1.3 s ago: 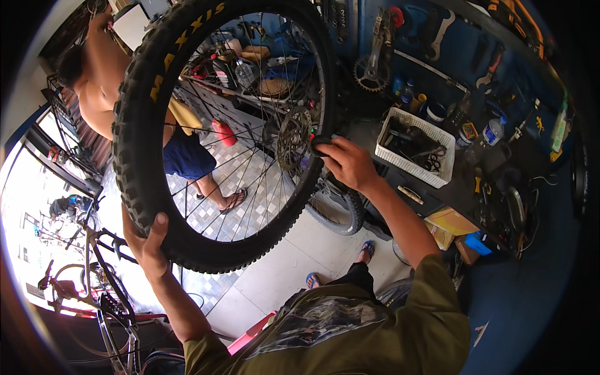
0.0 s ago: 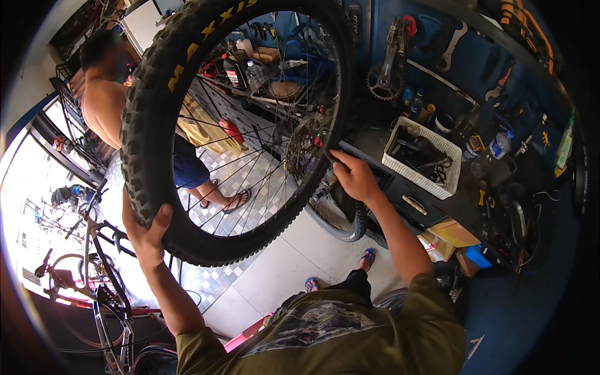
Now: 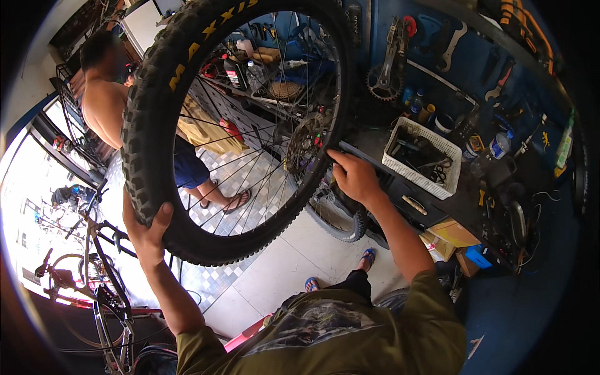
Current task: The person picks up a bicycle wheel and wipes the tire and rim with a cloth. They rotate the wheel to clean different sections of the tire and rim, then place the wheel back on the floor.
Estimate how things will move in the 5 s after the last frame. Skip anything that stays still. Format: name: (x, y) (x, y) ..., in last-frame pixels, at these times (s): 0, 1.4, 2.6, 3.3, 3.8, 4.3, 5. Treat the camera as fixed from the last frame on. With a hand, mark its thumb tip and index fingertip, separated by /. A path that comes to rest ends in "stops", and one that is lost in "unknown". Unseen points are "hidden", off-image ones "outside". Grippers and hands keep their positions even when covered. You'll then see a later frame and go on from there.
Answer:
Maxxis bicycle wheel with disc rotor: (239, 120) (232, 127) (231, 135) (229, 136) (231, 134) (234, 136) (244, 142)
olive green cloth: (343, 195) (311, 193) (299, 164) (312, 151) (331, 203) (325, 203) hidden
left hand: (166, 204)/(140, 175) (157, 200)/(138, 177) (154, 199)/(142, 181) (162, 208)/(144, 187) (171, 223)/(146, 200) (172, 222)/(144, 196) (158, 211)/(136, 171)
right hand: (336, 166)/(328, 149) (305, 151)/(300, 151) (299, 158)/(301, 146) (314, 157)/(301, 143) (336, 152)/(338, 165) (310, 165)/(305, 154) (391, 228)/(397, 213)

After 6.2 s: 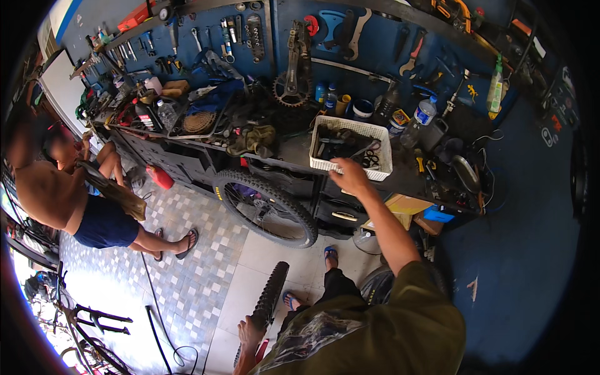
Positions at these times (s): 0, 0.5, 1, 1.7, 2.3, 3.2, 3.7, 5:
Maxxis bicycle wheel with disc rotor: (265, 309) (270, 285) (272, 283) (274, 286) (263, 300) (197, 241) (203, 239) (215, 246)
left hand: (264, 328)/(249, 319) (263, 299)/(248, 291) (275, 299)/(256, 298) (280, 303)/(261, 302) (257, 308)/(238, 299) (188, 365)/(143, 337) (173, 345)/(142, 324) (189, 351)/(145, 325)
right hand: (331, 171)/(332, 160) (365, 124)/(372, 109) (348, 121)/(352, 126) (353, 116)/(356, 115) (386, 196)/(370, 183) (366, 214)/(351, 198) (317, 231)/(298, 207) (307, 221)/(287, 203)

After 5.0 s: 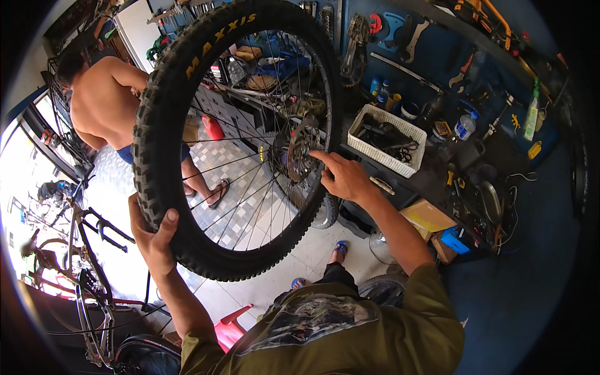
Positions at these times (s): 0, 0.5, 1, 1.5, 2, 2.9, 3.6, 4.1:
left hand: (174, 211)/(153, 187) (178, 219)/(154, 194) (177, 218)/(155, 195) (179, 222)/(156, 203) (178, 222)/(156, 202) (180, 222)/(155, 202) (182, 227)/(156, 205) (183, 223)/(156, 200)
right hand: (326, 175)/(313, 151) (323, 175)/(310, 153) (329, 170)/(310, 151) (312, 170)/(307, 159) (327, 169)/(310, 155) (331, 174)/(314, 156) (324, 167)/(310, 158) (328, 174)/(310, 156)

